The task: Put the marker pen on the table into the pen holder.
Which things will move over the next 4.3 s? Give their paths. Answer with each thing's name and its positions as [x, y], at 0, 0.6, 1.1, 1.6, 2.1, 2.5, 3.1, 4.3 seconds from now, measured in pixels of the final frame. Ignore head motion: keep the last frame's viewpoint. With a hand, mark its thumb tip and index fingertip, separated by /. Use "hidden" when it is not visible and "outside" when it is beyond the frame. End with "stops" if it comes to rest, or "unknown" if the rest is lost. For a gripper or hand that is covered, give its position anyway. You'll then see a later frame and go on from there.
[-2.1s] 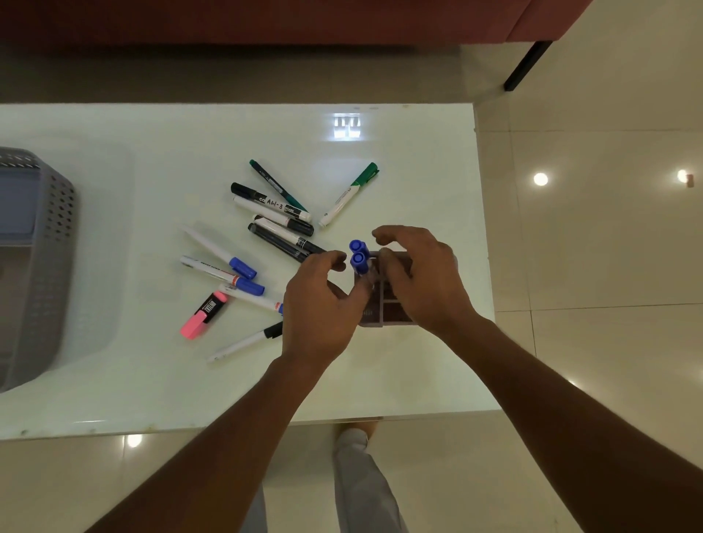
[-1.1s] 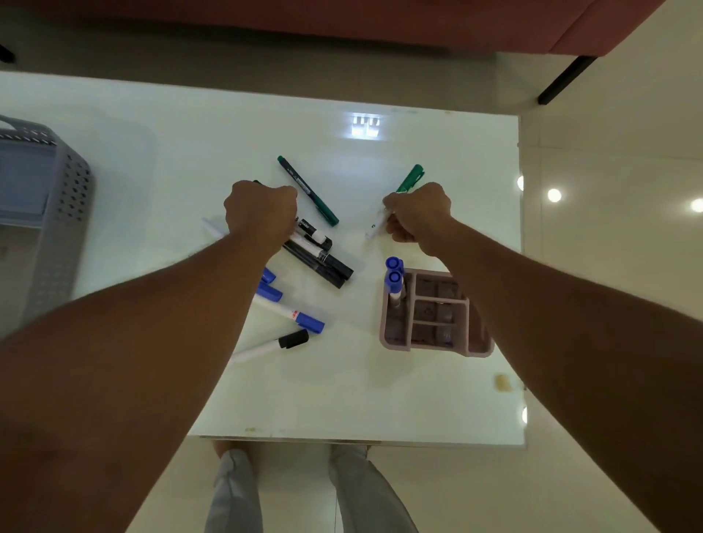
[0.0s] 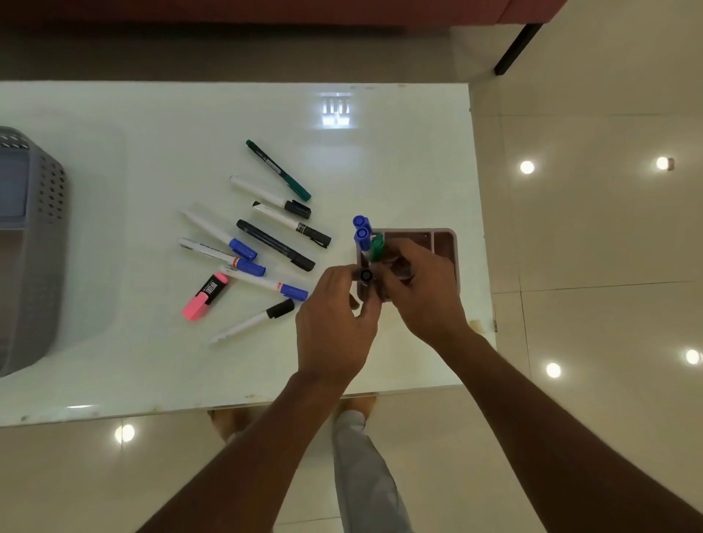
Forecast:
white marker with green cap: [377, 249] [360, 255] stops
white marker with black cap: [366, 279] [374, 293] stops
white marker with black cap: [254, 321] [254, 321] [268, 315] [275, 316] [329, 288] [389, 256] hidden hidden
white marker with blue cap: [265, 282] [265, 282] [265, 282] [265, 282] [288, 283] [327, 250] [383, 244] [450, 230]
left hand: [380, 286]/[361, 269] [358, 290]/[344, 275] [271, 321]/[266, 304] [281, 314]/[287, 303] [288, 285]/[298, 277] [325, 264]/[325, 241] [377, 257]/[375, 233] [420, 240]/[440, 200]
right hand: [377, 260]/[378, 248] [390, 275]/[388, 273] [298, 310]/[296, 312] [290, 300]/[293, 309] [340, 280]/[357, 269] [396, 245]/[410, 236] [392, 273]/[393, 246] [454, 240]/[465, 211]

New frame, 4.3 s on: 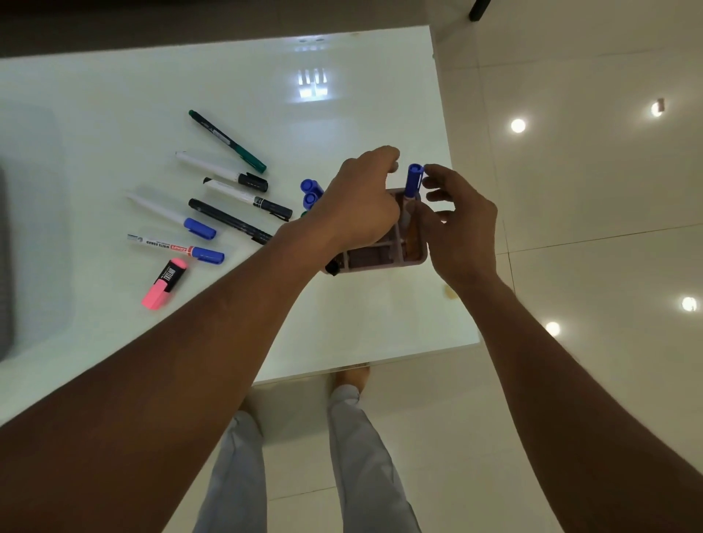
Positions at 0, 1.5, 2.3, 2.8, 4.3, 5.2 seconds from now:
all-black marker: [232, 221] [227, 221] [423, 190] [406, 207] [406, 193] [406, 193]
white marker with black cap: [248, 199] [238, 205] [450, 205] [418, 212] stops
thin dark green pen: [227, 141] [227, 141] [227, 141] [227, 141] [228, 123] [441, 215]
white marker with black cap: [222, 171] [222, 171] [222, 171] [222, 171] [208, 153] [406, 225]
left hand: [377, 202]/[396, 156] [221, 219]/[221, 215] [419, 208]/[421, 194] [406, 225]/[418, 192] [202, 154]/[209, 148] [421, 247]/[420, 225]
right hand: [414, 199]/[424, 167] [255, 207]/[254, 198] [468, 192]/[470, 176] [430, 242]/[438, 216] [226, 116]/[230, 113] [457, 193]/[452, 188]

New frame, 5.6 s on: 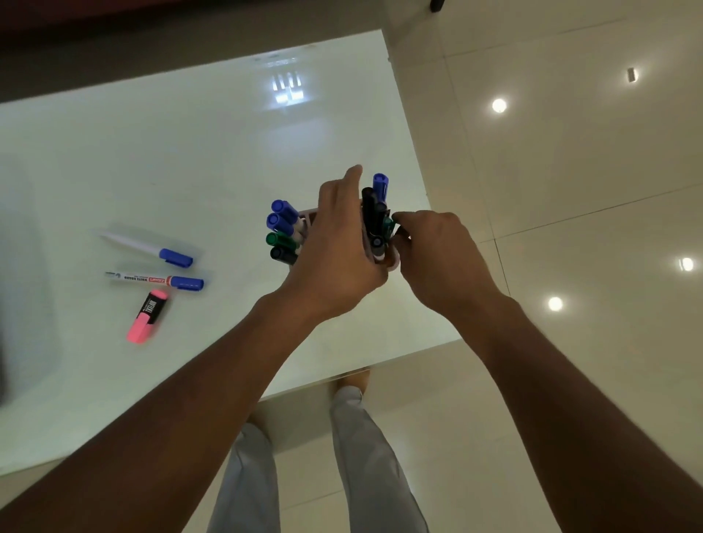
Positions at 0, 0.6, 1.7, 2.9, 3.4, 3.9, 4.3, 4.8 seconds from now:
thin dark green pen: [389, 225] [395, 251] [395, 257] stops
white marker with black cap: [377, 245] [382, 261] stops
blue-capped marker with red label: [155, 280] [155, 280] [203, 274] [395, 172] [277, 124] stops
plain white marker with blue cap: [148, 249] [148, 249] [177, 246] [354, 175] [357, 215] [336, 203] [327, 151] [338, 196]
left hand: [397, 266]/[370, 178] [379, 265]/[375, 232] [135, 264]/[151, 241] [349, 189]/[343, 166] [360, 221]/[352, 200] [335, 195]/[326, 188] [332, 141]/[320, 111] [324, 287]/[269, 189]
right hand: [408, 239]/[398, 244] [405, 274]/[401, 241] [187, 293]/[196, 286] [387, 129]/[383, 110] [404, 211]/[395, 196] [431, 200]/[413, 195] [309, 111]/[304, 83] [345, 153]/[340, 139]

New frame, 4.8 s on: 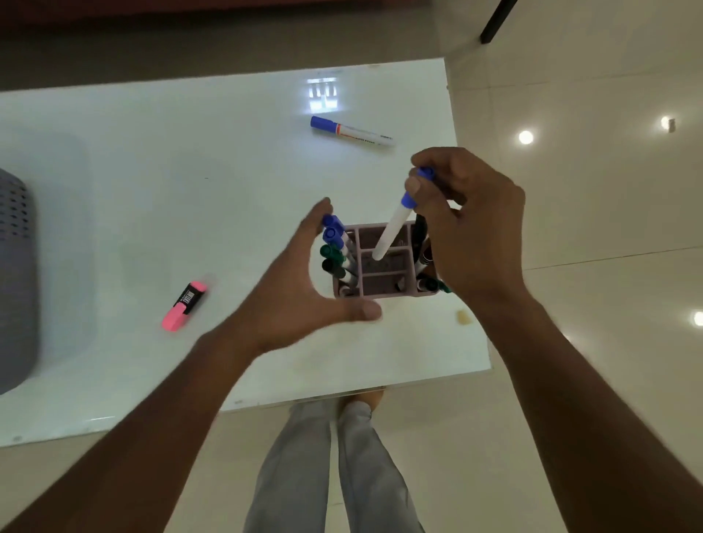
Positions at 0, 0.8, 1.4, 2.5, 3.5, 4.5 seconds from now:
blue-capped marker with red label: [351, 132] [351, 132] [351, 132] [361, 130] [477, 230] [442, 266]
plain white marker with blue cap: [400, 217] [351, 239] [338, 231] [345, 230] stops
mauve compartment pen holder: [383, 262] [373, 265] [387, 268] [383, 263] [388, 283] [394, 289]
left hand: [385, 305]/[334, 201] [363, 277]/[341, 238] [351, 264]/[340, 259] [339, 110]/[355, 145] [442, 256]/[443, 244] [428, 293]/[426, 265]
right hand: [420, 178]/[416, 164] [365, 205]/[359, 187] [346, 219]/[352, 221] [372, 135]/[376, 126] [462, 251]/[459, 239] [438, 271]/[430, 261]

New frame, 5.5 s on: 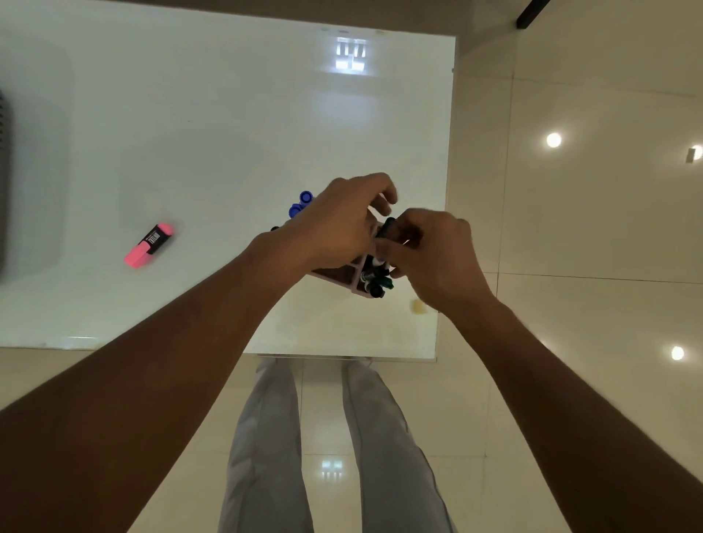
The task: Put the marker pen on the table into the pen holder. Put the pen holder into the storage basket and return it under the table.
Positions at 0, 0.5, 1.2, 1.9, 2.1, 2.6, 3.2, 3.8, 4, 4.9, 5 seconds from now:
white marker with green cap: [303, 246] [303, 246] [283, 179] [282, 178] [282, 178] [282, 178] [282, 178] [282, 178] [282, 178] [229, 193] [187, 205]
white marker with black cap: [285, 254] [285, 254] [269, 203] [268, 198] [268, 198] [268, 198] [268, 198] [268, 198] [268, 198] hidden hidden
white marker with black cap: [284, 238] [284, 238] [271, 189] [270, 183] [270, 183] [270, 183] [270, 183] [270, 183] [270, 183] hidden hidden
white marker with blue cap: [400, 219] [400, 219] [381, 133] [377, 130] [377, 130] [377, 130] hidden hidden hidden [324, 155] [286, 167]
all-black marker: [384, 226] [384, 226] [364, 150] [359, 148] [359, 148] [359, 148] hidden hidden hidden [306, 175] [266, 188]
white marker with black cap: [367, 188] [367, 188] [367, 188] [367, 188] [367, 188] [367, 188] [367, 188] [367, 188] [367, 188] [313, 218] [276, 231]
thin dark green pen: [386, 282] [386, 282] [378, 191] [379, 192] [379, 192] [379, 192] [379, 192] [379, 192] [379, 192] [322, 223] [282, 239]
white marker with black cap: [375, 288] [375, 288] [370, 201] [373, 204] [373, 204] [373, 204] [373, 204] [373, 204] [373, 204] [314, 236] [275, 252]
blue-capped marker with red label: [382, 248] [384, 252] [369, 161] [365, 163] [365, 163] [365, 163] [365, 163] [365, 163] [365, 163] [317, 189] [281, 203]
plain white marker with blue cap: [306, 199] [306, 199] [276, 134] [277, 133] [277, 133] [277, 133] [277, 133] [277, 133] [277, 133] [225, 153] [184, 163]
pink highlighter: [148, 245] [148, 245] [148, 245] [151, 244] [165, 234] [256, 200] [306, 124] [312, 150] [312, 150] [254, 177] [215, 187]
mauve compartment pen holder: [343, 267] [340, 247] [322, 180] [322, 179] [322, 179] [322, 179] [322, 179] [322, 179] [322, 179] [265, 209] [225, 222]
left hand: [364, 227]/[395, 204] [270, 157]/[287, 165] [282, 153]/[286, 168] [153, 258]/[144, 234] [157, 245]/[163, 226] [251, 213]/[254, 175] [242, 171]/[249, 176] [237, 182]/[250, 214] [228, 176]/[267, 191] [216, 209]/[235, 206] [171, 219]/[195, 216]
right hand: [371, 244]/[386, 245] [403, 260]/[392, 261] [377, 171]/[358, 172] [199, 236]/[194, 235] [184, 240]/[173, 218] [248, 223]/[243, 171] [318, 134]/[314, 132] [328, 142]/[329, 133] [338, 111]/[341, 123] [328, 230]/[308, 215] [293, 246]/[271, 228]

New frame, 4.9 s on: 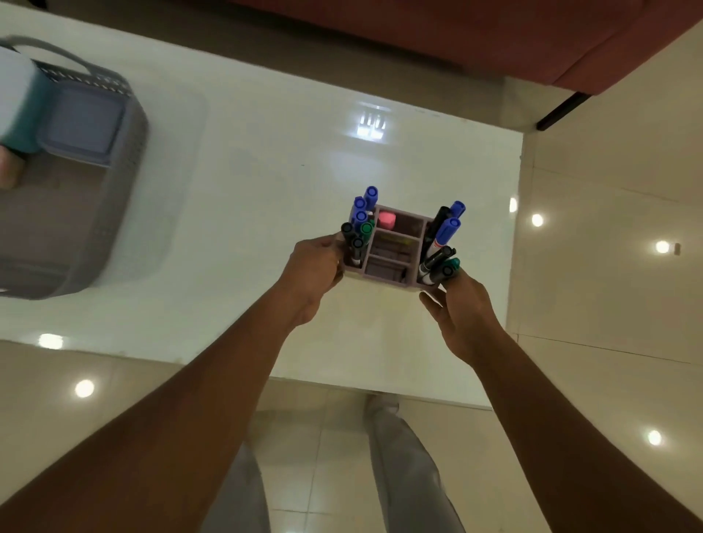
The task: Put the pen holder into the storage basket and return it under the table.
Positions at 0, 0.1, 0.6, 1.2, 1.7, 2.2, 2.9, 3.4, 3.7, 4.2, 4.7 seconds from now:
white marker with green cap: [366, 231] [335, 236] outside outside outside outside outside outside outside outside [7, 458]
white marker with black cap: hidden hidden hidden outside outside outside outside outside outside outside [1, 463]
white marker with black cap: hidden hidden hidden outside outside outside outside outside outside outside [3, 454]
white marker with blue cap: [456, 211] [432, 216] [136, 189] outside [1, 170] [10, 178] [42, 181] [7, 280] outside outside [73, 435]
all-black marker: [437, 224] [411, 230] [109, 211] outside outside outside [25, 194] outside outside outside [63, 443]
white marker with black cap: [436, 260] [411, 268] [116, 266] outside outside outside [27, 234] hidden hidden hidden hidden
thin dark green pen: [449, 266] [423, 275] [112, 276] outside outside outside [21, 239] outside outside outside [65, 478]
white marker with black cap: [438, 276] [411, 285] [103, 291] outside outside outside [15, 250] outside outside outside [57, 486]
blue-capped marker with red label: [442, 237] [417, 244] [131, 231] outside [7, 202] [13, 210] [40, 210] [9, 306] outside outside [74, 448]
plain white marker with blue cap: [370, 198] [342, 201] [6, 163] outside outside outside outside outside outside outside [16, 436]
pink highlighter: [386, 220] [358, 225] [52, 201] outside outside outside outside outside outside outside [36, 437]
mauve compartment pen holder: [392, 248] [363, 255] [55, 246] outside outside outside outside outside outside outside [39, 457]
grey perforated storage basket: [57, 176] [57, 176] [57, 176] [57, 176] [57, 176] [57, 176] [70, 169] [39, 244] outside outside [86, 394]
left hand: [348, 243]/[363, 242] [316, 246]/[333, 246] outside/[11, 237] outside outside outside outside outside outside outside outside
right hand: [441, 273]/[425, 257] [415, 283]/[398, 265] [153, 283]/[114, 259] outside [13, 233]/[11, 220] [23, 237]/[26, 223] [69, 226]/[98, 235] [62, 335]/[69, 353] [6, 506]/[24, 517] outside [108, 457]/[104, 474]

